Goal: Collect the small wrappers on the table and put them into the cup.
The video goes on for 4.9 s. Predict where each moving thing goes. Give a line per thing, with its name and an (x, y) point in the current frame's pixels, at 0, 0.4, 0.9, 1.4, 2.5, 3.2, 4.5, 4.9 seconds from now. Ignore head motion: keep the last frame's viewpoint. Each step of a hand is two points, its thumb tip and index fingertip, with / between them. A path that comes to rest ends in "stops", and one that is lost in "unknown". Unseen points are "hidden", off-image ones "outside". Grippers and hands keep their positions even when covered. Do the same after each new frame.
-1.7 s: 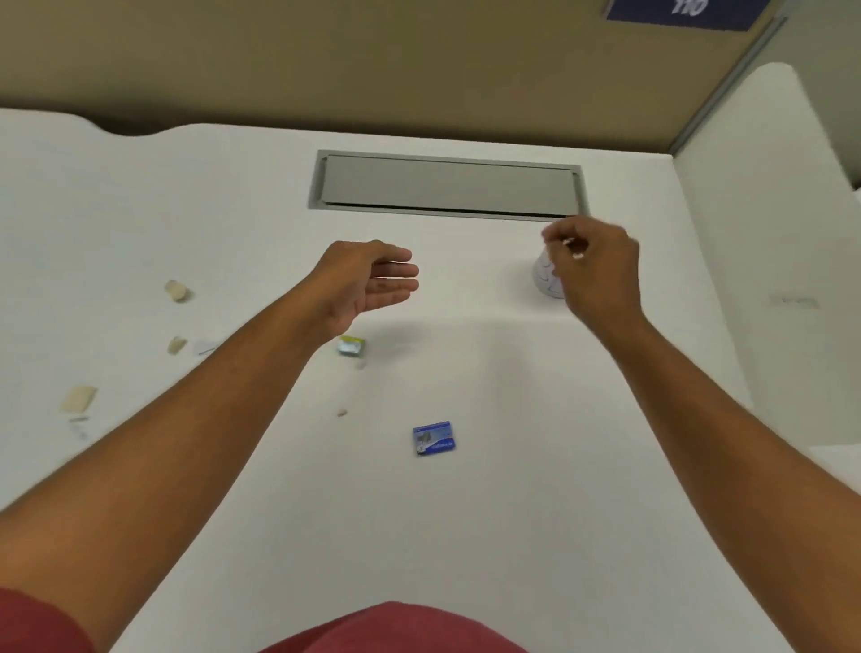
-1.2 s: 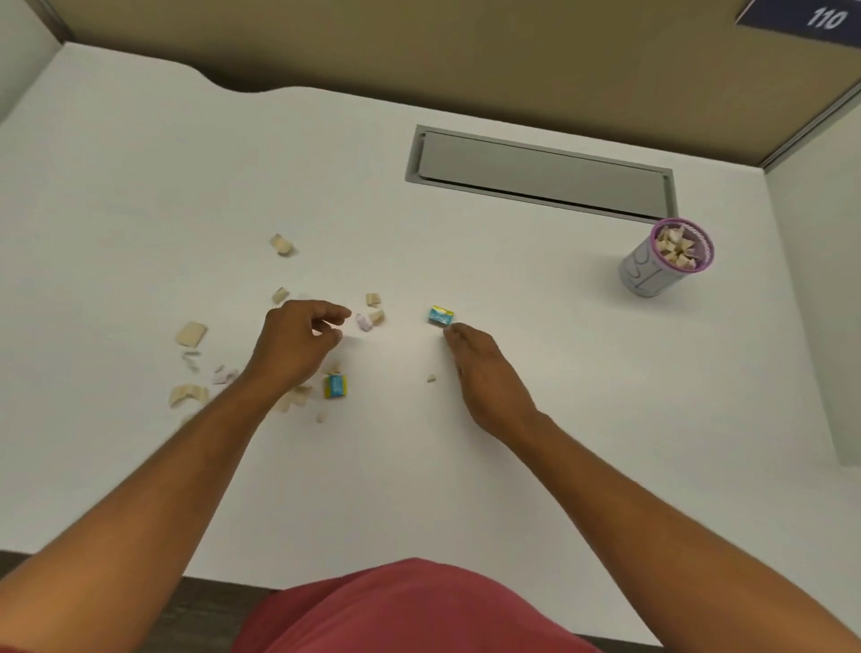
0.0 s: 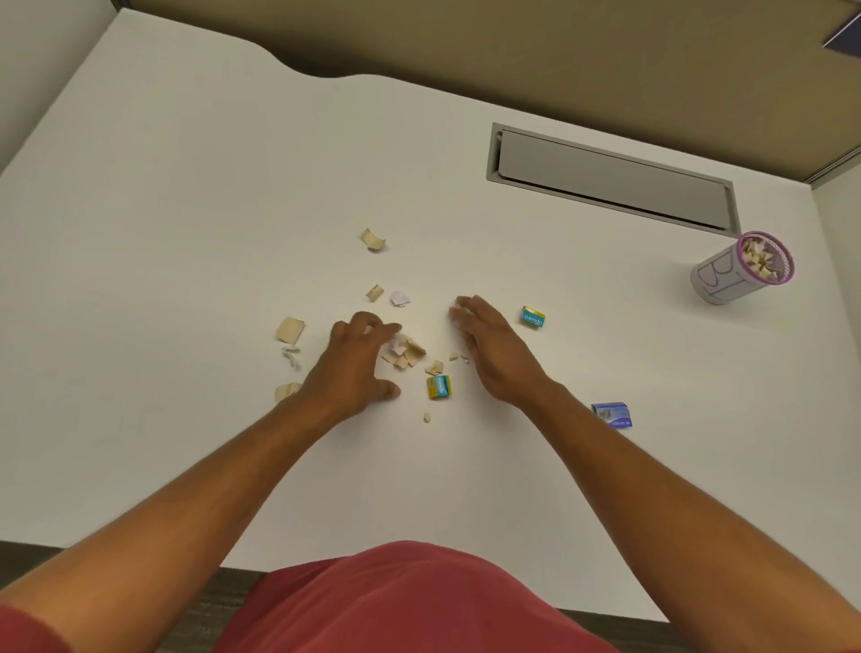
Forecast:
bunch of shredded paper: (408, 351) (431, 352) (432, 356) (438, 354) (788, 276) (776, 254) (764, 257) (764, 257)
left hand: (400, 387)/(396, 322) (404, 377)/(413, 313) (420, 368)/(435, 326) (415, 350)/(411, 367) (757, 268)/(749, 261) (772, 226)/(763, 234) (774, 227)/(779, 219) (713, 255)/(708, 243)
right hand: (470, 333)/(456, 312) (457, 377)/(475, 325) (430, 373)/(435, 332) (457, 362)/(449, 365) (779, 285)/(769, 277) (787, 251)/(789, 252) (828, 258)/(820, 253) (738, 314)/(742, 308)

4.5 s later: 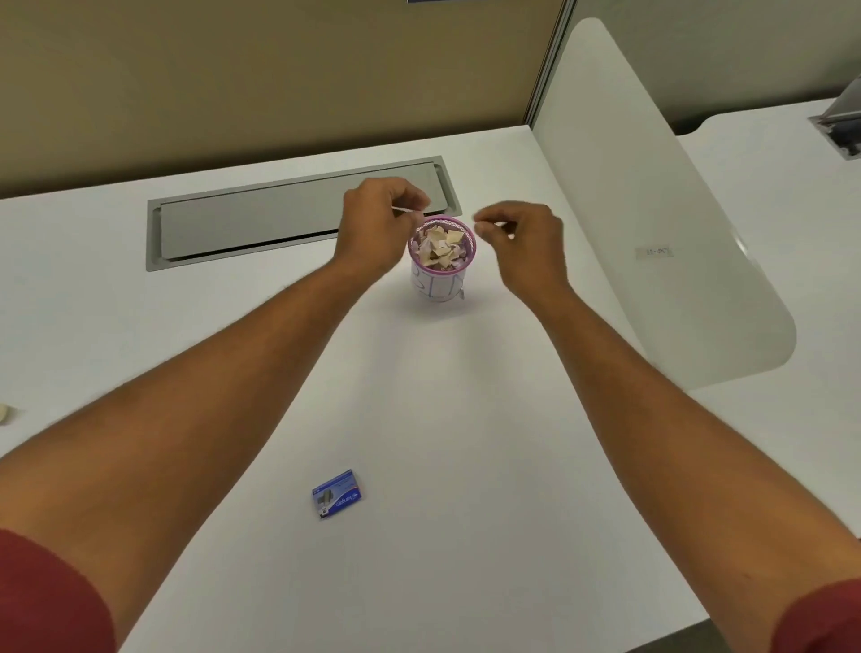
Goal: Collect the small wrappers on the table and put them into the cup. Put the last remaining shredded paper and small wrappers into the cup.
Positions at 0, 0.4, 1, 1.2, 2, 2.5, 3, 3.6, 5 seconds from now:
left hand: (415, 217)/(419, 206) (382, 267)/(379, 254) (436, 359)/(389, 303) (437, 360)/(389, 303) (247, 389)/(264, 371) outside outside outside outside
right hand: (484, 228)/(478, 224) (461, 306)/(471, 294) (486, 250)/(485, 249) (458, 241)/(455, 239) (387, 374)/(360, 351) (173, 588)/(161, 556) (73, 620)/(67, 625) (99, 623)/(83, 611) (3, 561)/outside

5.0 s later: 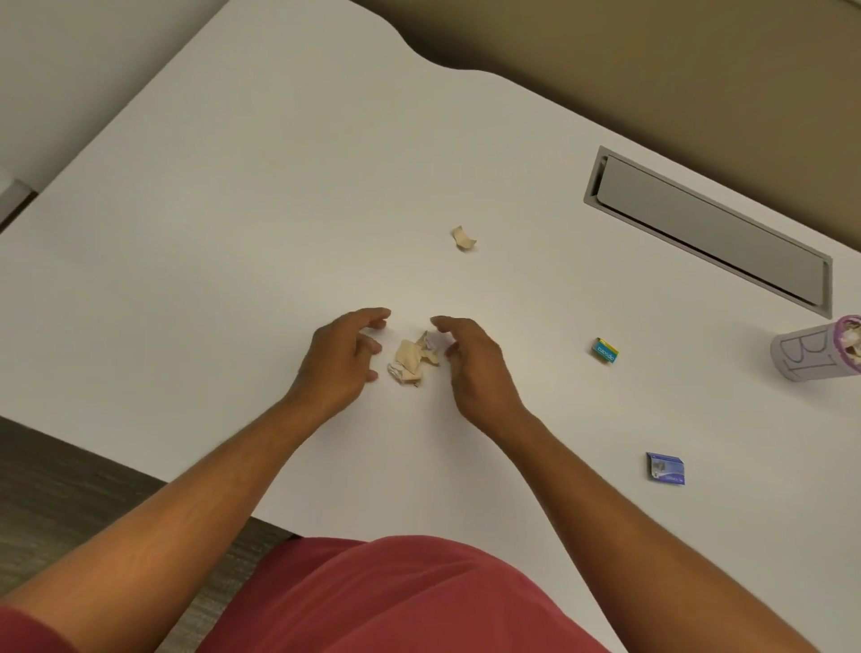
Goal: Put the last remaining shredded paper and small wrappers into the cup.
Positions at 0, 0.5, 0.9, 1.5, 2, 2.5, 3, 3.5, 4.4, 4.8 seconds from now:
bunch of beige and white paper scraps: (414, 358) (399, 367) (402, 362) (410, 361) (441, 357) (597, 382) (716, 391) outside outside outside
curled beige paper scrap: (463, 238) (463, 238) (463, 238) (463, 238) (463, 238) (463, 238) (574, 262) (695, 288) outside hidden
left hand: (357, 337)/(383, 311) (354, 366)/(352, 326) (358, 366)/(353, 323) (358, 366)/(353, 322) (358, 367)/(354, 323) (446, 315)/(440, 286) (483, 253)/(489, 247) (720, 293)/(724, 281) outside outside
right hand: (466, 354)/(440, 322) (402, 362)/(409, 326) (410, 370)/(405, 341) (423, 383)/(410, 369) (449, 357)/(439, 355) (586, 376)/(581, 366) (702, 389)/(685, 376) outside outside outside

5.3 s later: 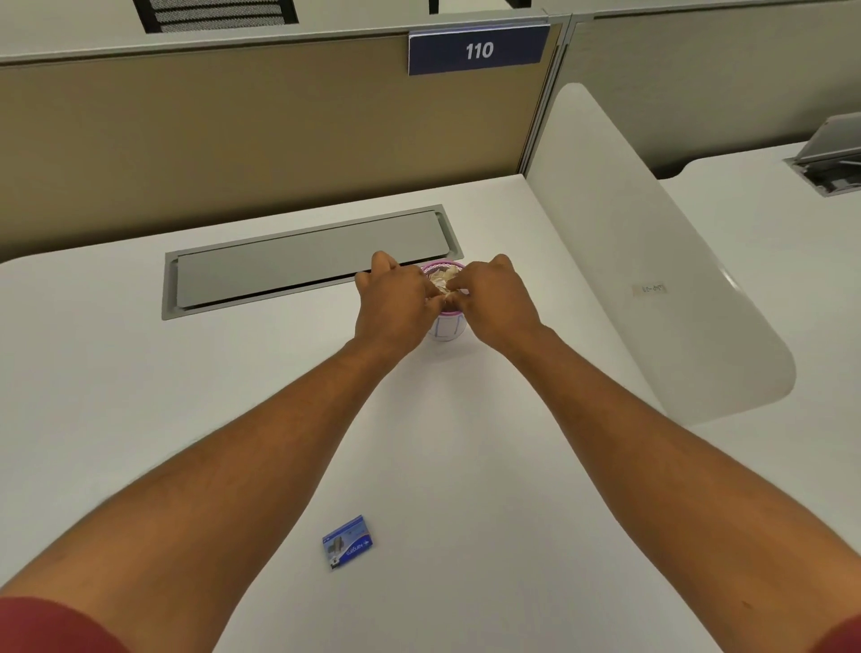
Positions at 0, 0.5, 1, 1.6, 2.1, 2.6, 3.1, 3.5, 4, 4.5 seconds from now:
blue wrapper: (347, 541) (347, 541) (347, 541) (293, 521) (370, 447) (471, 300) (466, 289) (440, 291) (447, 302) (447, 302)
teal and yellow candy wrapper: hidden hidden hidden (88, 641) (259, 478) (428, 270) (446, 277) (435, 274) stops
teal and yellow candy wrapper: (231, 464) (231, 464) (231, 464) (231, 464) (231, 464) (231, 464) (231, 464) (231, 464) (231, 464) (259, 451)
left hand: (451, 288)/(434, 291) (409, 315)/(403, 312) (182, 525)/(180, 520) outside/(108, 613) (271, 477)/(252, 476) (433, 269)/(424, 263) (439, 267)/(436, 265) (352, 309)/(362, 303) (191, 491)/(177, 456) (275, 458)/(273, 435)
right hand: (453, 291)/(451, 290) (453, 319)/(446, 308) (350, 566)/(340, 511) (277, 535)/(277, 501) (371, 439)/(372, 419) (468, 306)/(485, 304) (455, 291)/(464, 283) (450, 296)/(447, 301) (487, 322)/(471, 319) (430, 445)/(432, 393)

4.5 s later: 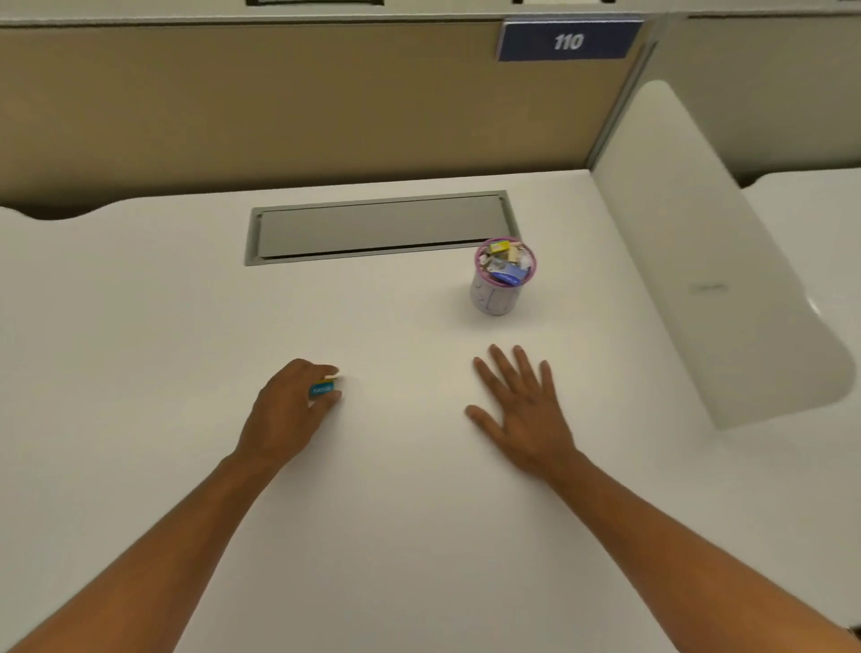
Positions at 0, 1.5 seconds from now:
teal and yellow candy wrapper: (321, 388) (518, 262)
left hand: (335, 395)/(335, 375) (541, 246)/(531, 240)

